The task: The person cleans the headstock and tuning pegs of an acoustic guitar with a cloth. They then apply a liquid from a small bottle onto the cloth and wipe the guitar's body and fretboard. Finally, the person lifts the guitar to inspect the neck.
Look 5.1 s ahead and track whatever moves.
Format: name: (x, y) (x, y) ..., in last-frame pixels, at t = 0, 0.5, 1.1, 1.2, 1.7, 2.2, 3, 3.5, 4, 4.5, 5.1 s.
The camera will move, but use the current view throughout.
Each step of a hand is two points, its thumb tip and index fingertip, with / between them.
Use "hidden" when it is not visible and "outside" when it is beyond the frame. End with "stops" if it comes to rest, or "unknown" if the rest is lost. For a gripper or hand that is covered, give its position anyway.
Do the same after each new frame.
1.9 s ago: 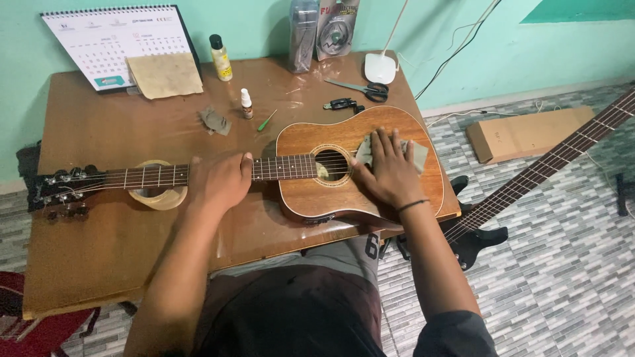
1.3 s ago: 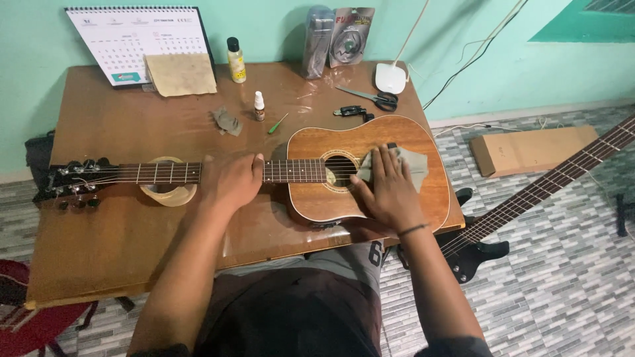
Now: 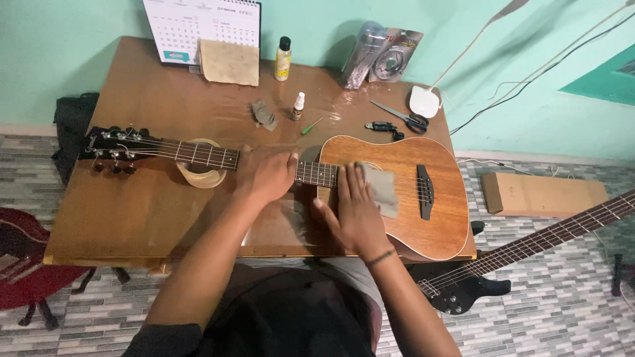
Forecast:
gray cleaning cloth: (375, 190) (365, 173) (327, 172) (329, 169) (314, 169) (321, 167) (304, 183) (293, 219) (271, 203) (252, 163) (228, 162)
left hand: (298, 143)/(291, 167) (296, 151)/(283, 174) (295, 153)/(285, 174) (295, 147)/(290, 169) (295, 153)/(288, 167) (289, 161)/(286, 169) (297, 170)/(295, 186) (283, 204)/(284, 203) (255, 176)/(255, 182) (289, 163)/(286, 156) (251, 154)/(260, 140)
right hand: (315, 201)/(341, 170) (351, 183)/(353, 157) (320, 196)/(317, 179) (313, 200)/(321, 170) (310, 186)/(311, 165) (324, 172)/(318, 157) (297, 182)/(303, 177) (301, 210)/(296, 201) (297, 203)/(300, 191) (302, 179)/(301, 149) (278, 177)/(287, 167)

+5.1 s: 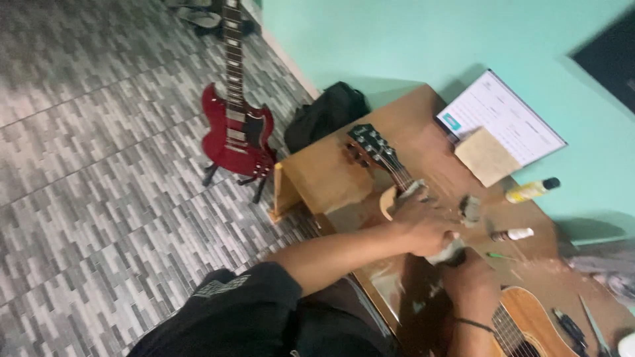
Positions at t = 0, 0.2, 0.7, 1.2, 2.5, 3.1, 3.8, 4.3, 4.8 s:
wooden acoustic guitar: (518, 339) (516, 339) (516, 350) (515, 350) (519, 354) (519, 354) outside stops
gray cleaning cloth: (429, 220) (423, 219) (420, 222) (417, 212) (394, 161) (386, 164) (427, 265) (491, 235) (484, 233)
left hand: (458, 235)/(467, 230) (448, 246)/(466, 223) (434, 228)/(450, 213) (435, 218)/(445, 205) (411, 159)/(410, 156) (385, 179)/(396, 170) (463, 268)/(467, 250) (421, 235)/(412, 232) (437, 225)/(431, 236)
right hand: (444, 265)/(456, 264) (448, 261)/(456, 261) (435, 254)/(448, 253) (429, 249)/(450, 253) (429, 246)/(454, 254) (431, 247)/(452, 251) (446, 282)/(465, 264) (486, 261)/(549, 250) (461, 290)/(473, 256)

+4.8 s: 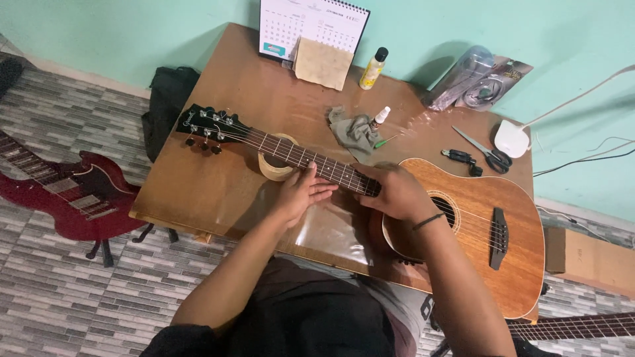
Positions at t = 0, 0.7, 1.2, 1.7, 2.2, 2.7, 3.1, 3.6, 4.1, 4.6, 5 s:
wooden acoustic guitar: (437, 209) (450, 209) (552, 253) (287, 349) hidden outside (63, 309) (102, 271) (107, 267) (120, 258) (140, 253)
left hand: (312, 161)/(319, 170) (322, 152)/(326, 158) (348, 94)/(342, 126) unknown
right hand: (361, 200)/(353, 165) (375, 197)/(369, 158) (414, 167)/(445, 110) unknown

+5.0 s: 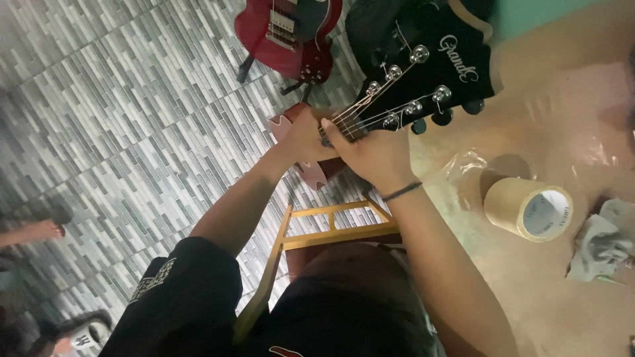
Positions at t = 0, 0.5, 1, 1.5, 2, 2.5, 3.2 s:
wooden acoustic guitar: (317, 164) (324, 171) (329, 152) (334, 147) (329, 144) (327, 145) (318, 145)
left hand: (347, 142)/(338, 135) (357, 149)/(337, 145) (356, 157)/(342, 141) (353, 155)/(339, 126) (347, 171)/(339, 129) outside outside
right hand: (323, 130)/(349, 132) (337, 132)/(355, 114) (344, 136)/(363, 120) (342, 141)/(366, 124) (340, 137)/(359, 128) (345, 138)/(364, 131) (331, 141)/(359, 150)

